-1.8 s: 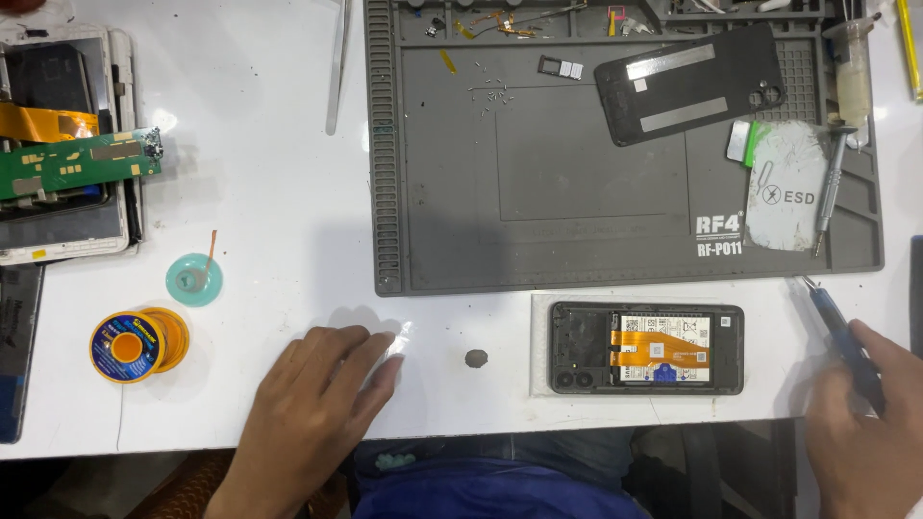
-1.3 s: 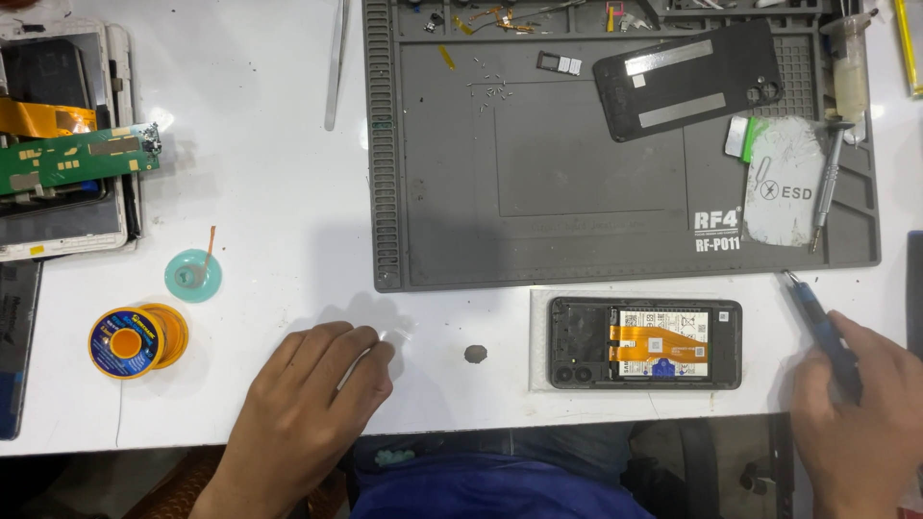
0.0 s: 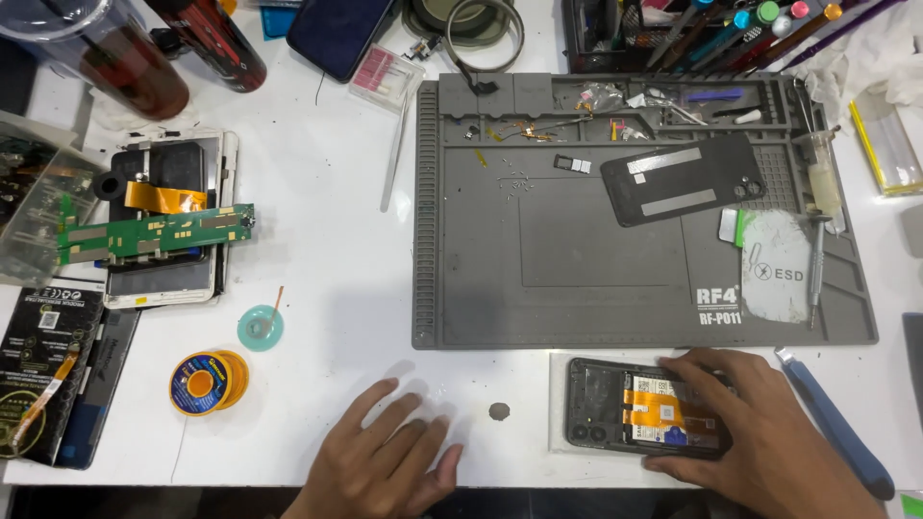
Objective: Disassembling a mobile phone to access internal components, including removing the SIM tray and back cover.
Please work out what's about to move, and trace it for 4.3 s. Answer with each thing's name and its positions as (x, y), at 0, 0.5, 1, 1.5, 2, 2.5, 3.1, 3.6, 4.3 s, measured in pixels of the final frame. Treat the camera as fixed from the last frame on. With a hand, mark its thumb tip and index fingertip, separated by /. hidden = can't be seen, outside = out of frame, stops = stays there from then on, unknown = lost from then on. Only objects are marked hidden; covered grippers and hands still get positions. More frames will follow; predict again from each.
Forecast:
black smartphone without back cover: (649, 408) (633, 414) (526, 320) (496, 247) (469, 248) (482, 243) stops
white foam pad with yellow print: (623, 401) (623, 401) (623, 401) (584, 399) (628, 294) (582, 276) stops
left hand: (464, 447)/(449, 422) (596, 371)/(597, 347) (545, 315)/(584, 276) (489, 202)/(490, 211) (440, 205)/(445, 216) (501, 220)/(458, 199) (502, 224)/(449, 180) stops
right hand: (658, 470)/(666, 361) (652, 462)/(660, 362) (613, 382)/(650, 309) (542, 453)/(542, 346) (601, 348)/(584, 303) (537, 314)/(528, 304) (526, 326)/(525, 307) stops

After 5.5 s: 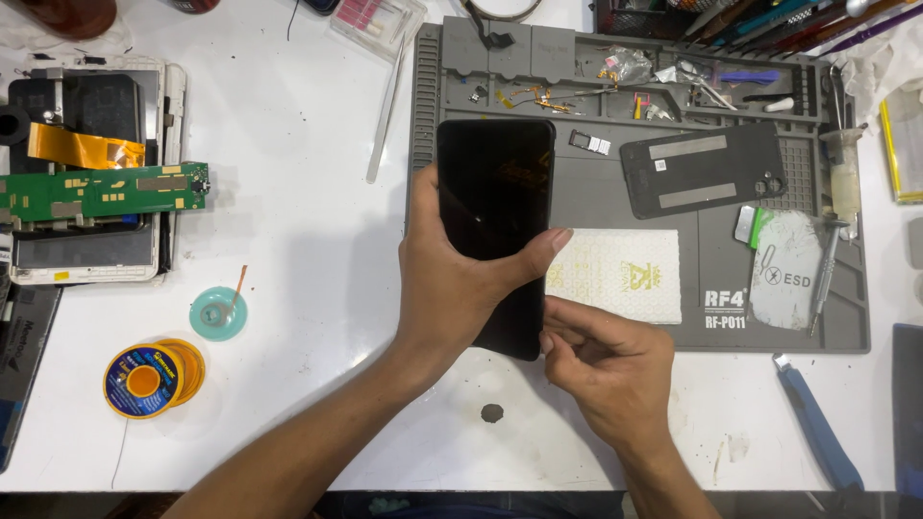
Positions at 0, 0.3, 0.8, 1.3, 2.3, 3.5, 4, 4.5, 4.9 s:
left hand: (561, 236)/(480, 171) (562, 240)/(486, 176) (550, 223)/(491, 182) (549, 224)/(491, 183) (553, 228)/(503, 189) (555, 240)/(483, 176) (555, 238)/(477, 167) stops
right hand: (542, 337)/(544, 299) (544, 344)/(547, 305) (540, 342)/(545, 305) (545, 337)/(543, 308) (546, 342)/(544, 316) stops

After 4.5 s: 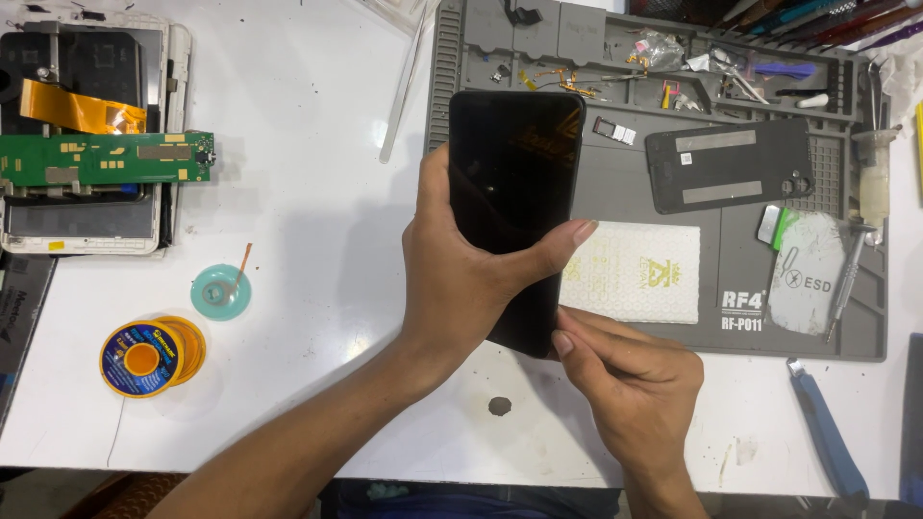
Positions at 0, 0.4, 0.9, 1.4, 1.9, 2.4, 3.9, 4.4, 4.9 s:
black smartphone without back cover: (515, 222) (517, 223) (518, 223) (517, 229) (520, 232) (526, 238) (553, 273) (572, 299) (592, 309)
left hand: (586, 229)/(499, 150) (587, 229)/(501, 150) (588, 232)/(500, 151) (587, 242)/(498, 165) (591, 246)/(502, 189) (595, 255)/(507, 201) (614, 314)/(539, 239) (617, 347)/(544, 260) (639, 382)/(553, 255)
right hand: (562, 338)/(564, 315) (561, 338)/(563, 315) (561, 339)/(562, 317) (554, 341)/(563, 319) (551, 345)/(557, 318) (550, 348)/(557, 311) (594, 330)/(612, 292) (632, 318)/(637, 319) (680, 336)/(693, 294)

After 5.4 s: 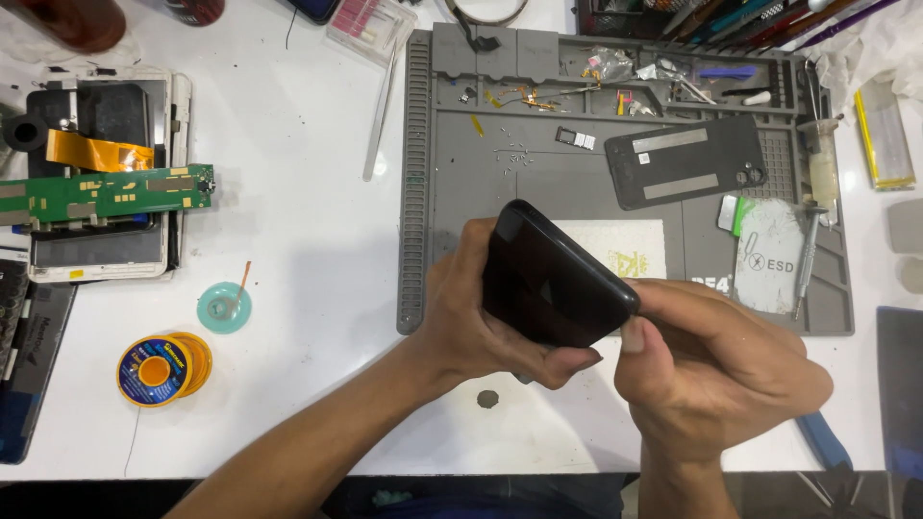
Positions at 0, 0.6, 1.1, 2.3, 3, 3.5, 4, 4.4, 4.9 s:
black smartphone without back cover: (554, 291) (550, 279) (563, 254) (599, 284) (596, 287) (597, 280) (612, 288) (647, 294) (582, 293)
left hand: (590, 357)/(515, 237) (573, 305)/(540, 229) (594, 304)/(550, 203) (657, 343)/(613, 282) (644, 344)/(623, 259) (658, 338)/(637, 295) (667, 330)/(664, 288) (685, 364)/(678, 242) (602, 236)/(570, 245)
right hand: (626, 298)/(634, 284) (621, 239)/(633, 226) (638, 239)/(647, 232) (646, 320)/(656, 296) (665, 340)/(657, 308) (670, 325)/(681, 320) (681, 329)/(699, 308) (743, 311)/(734, 292) (656, 405)/(658, 365)

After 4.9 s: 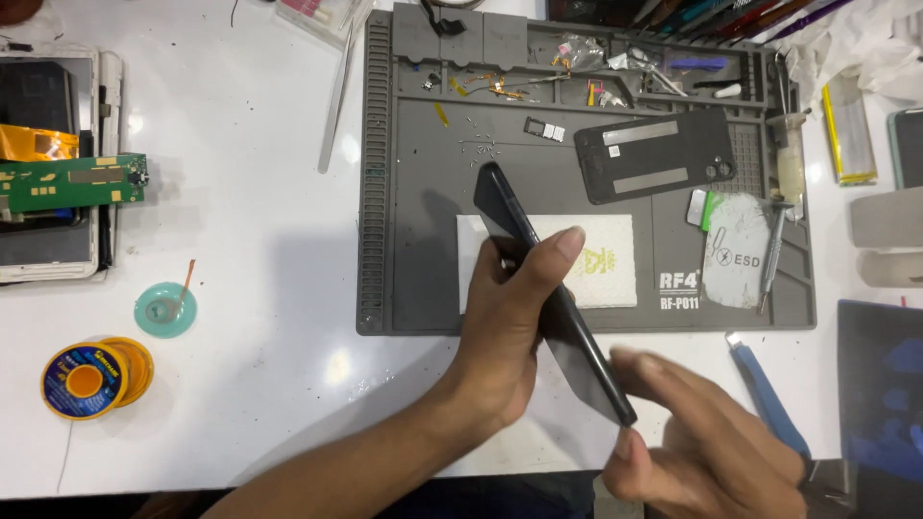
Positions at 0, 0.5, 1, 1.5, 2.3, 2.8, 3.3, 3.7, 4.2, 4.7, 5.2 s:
black smartphone without back cover: (552, 294) (528, 287) (513, 270) (508, 263) (500, 268) (504, 276) (504, 264) (512, 269) (520, 282) (538, 290) (551, 293)
left hand: (572, 235)/(541, 243) (571, 244)/(521, 235) (573, 257)/(518, 238) (549, 221)/(525, 216) (540, 224)/(499, 216) (507, 229)/(501, 221) (530, 228)/(506, 229) (536, 236)/(507, 235) (553, 264)/(517, 246) (575, 287)/(520, 261) (596, 320)/(517, 260)
right hand: (626, 411)/(629, 370) (571, 391)/(577, 354) (557, 371)/(550, 353) (590, 380)/(580, 358) (560, 395)/(556, 358) (548, 358)/(551, 331) (554, 338)/(550, 331) (555, 315)/(574, 280) (568, 299)/(573, 268) (597, 287)/(607, 267) (630, 286)/(626, 267)

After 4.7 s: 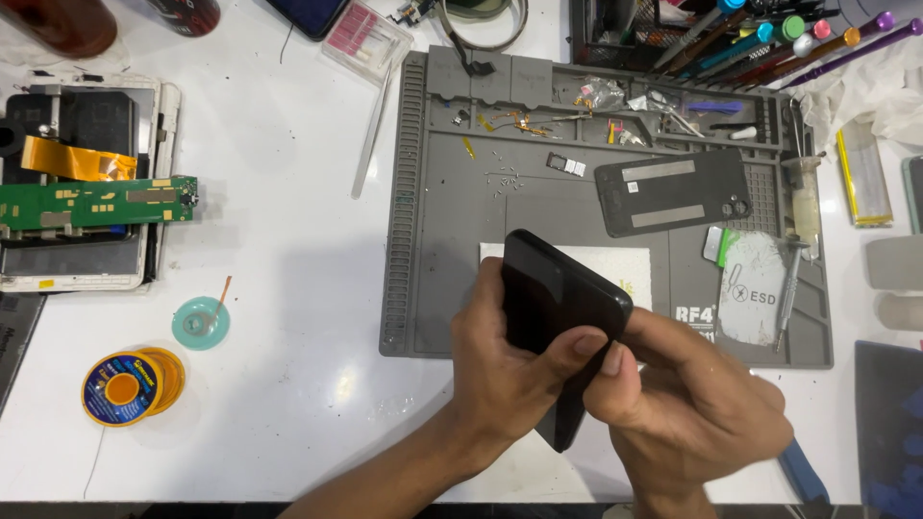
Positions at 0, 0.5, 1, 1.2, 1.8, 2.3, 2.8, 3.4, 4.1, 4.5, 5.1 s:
black smartphone without back cover: (561, 329) (574, 333) (588, 351) (592, 361) (594, 327) (568, 286) (582, 313) (591, 312) (579, 309) (585, 301) (586, 293)
left hand: (601, 330)/(543, 298) (620, 364)/(541, 297) (645, 430)/(540, 325) (657, 442)/(531, 303) (664, 386)/(540, 281) (567, 243)/(549, 246) (567, 333)/(594, 247) (564, 331)/(584, 255) (534, 258)/(498, 307) (542, 245)/(514, 294) (547, 245)/(565, 233)
right hand: (620, 329)/(629, 310) (652, 330)/(648, 310) (678, 378)/(673, 337) (675, 412)/(654, 378) (709, 372)/(695, 281) (510, 385)/(618, 230) (543, 394)/(611, 240) (538, 397)/(634, 245) (525, 394)/(642, 261) (535, 386)/(647, 258) (549, 373)/(650, 247)

